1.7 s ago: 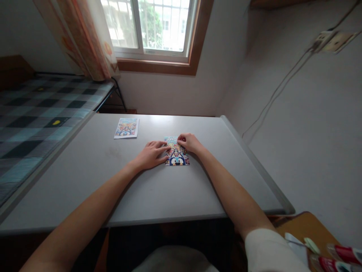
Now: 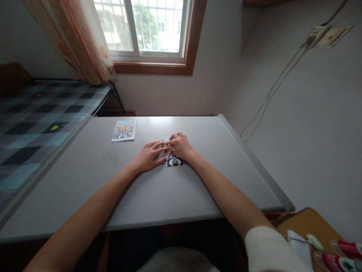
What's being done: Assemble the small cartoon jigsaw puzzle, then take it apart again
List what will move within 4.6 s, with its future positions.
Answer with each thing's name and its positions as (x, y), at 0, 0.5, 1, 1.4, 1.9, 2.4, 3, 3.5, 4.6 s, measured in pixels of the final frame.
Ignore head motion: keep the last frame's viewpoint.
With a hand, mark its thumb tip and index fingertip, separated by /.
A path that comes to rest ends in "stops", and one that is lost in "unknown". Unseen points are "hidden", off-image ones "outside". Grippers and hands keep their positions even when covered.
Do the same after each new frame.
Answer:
right hand: (169, 144)/(166, 146) (183, 134)/(178, 134) (177, 140)/(181, 138) (177, 139)/(180, 138) (181, 136)/(181, 134) stops

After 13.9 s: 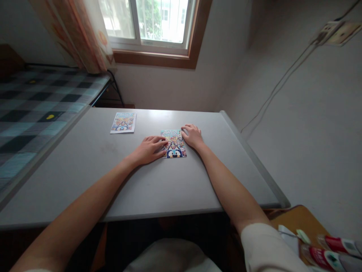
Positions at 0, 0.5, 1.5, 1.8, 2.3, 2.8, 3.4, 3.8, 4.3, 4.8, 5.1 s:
small cartoon jigsaw puzzle: (174, 144) (174, 144) (174, 144) (174, 144) (174, 144) (170, 142) (170, 142) (187, 136) (206, 129) (211, 128) (211, 128)
white-bordered cartoon picture card: (123, 122) (123, 122) (123, 122) (123, 122) (123, 122) (123, 122) (123, 122) (123, 122) (125, 123) (169, 133) (182, 127)
left hand: (166, 152)/(170, 144) (166, 152)/(170, 144) (166, 152)/(171, 143) (166, 152)/(170, 143) (166, 151)/(169, 142) (162, 145)/(162, 142) (155, 142)/(157, 143) (146, 135)/(147, 130) (136, 133)/(125, 125) (163, 148)/(165, 139) (159, 145)/(161, 139)
right hand: (182, 132)/(181, 129) (182, 132)/(181, 129) (182, 132)/(181, 129) (182, 132)/(181, 129) (180, 131)/(180, 125) (161, 141)/(164, 131) (156, 140)/(159, 131) (173, 134)/(176, 128) (199, 128)/(199, 125) (166, 136)/(165, 131) (182, 131)/(180, 131)

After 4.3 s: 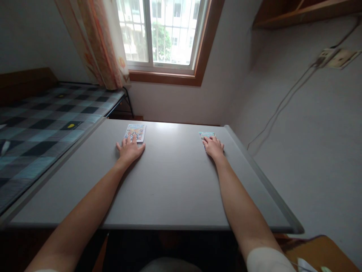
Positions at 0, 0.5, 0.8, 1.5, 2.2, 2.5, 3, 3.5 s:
white-bordered cartoon picture card: (135, 134) (175, 145) (187, 139) (197, 139) stops
left hand: (144, 144)/(135, 135) (168, 159)/(171, 150) (165, 156)/(167, 150) (165, 155)/(159, 143) unknown
right hand: (204, 141)/(204, 138) (172, 148)/(171, 143) (187, 144)/(185, 143) (171, 148)/(172, 140) unknown

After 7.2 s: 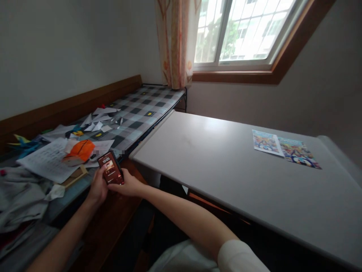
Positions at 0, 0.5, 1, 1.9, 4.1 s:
right hand: (106, 191)/(116, 173) (111, 177)/(121, 173) (113, 182)/(117, 173) (117, 184)/(123, 169) unknown

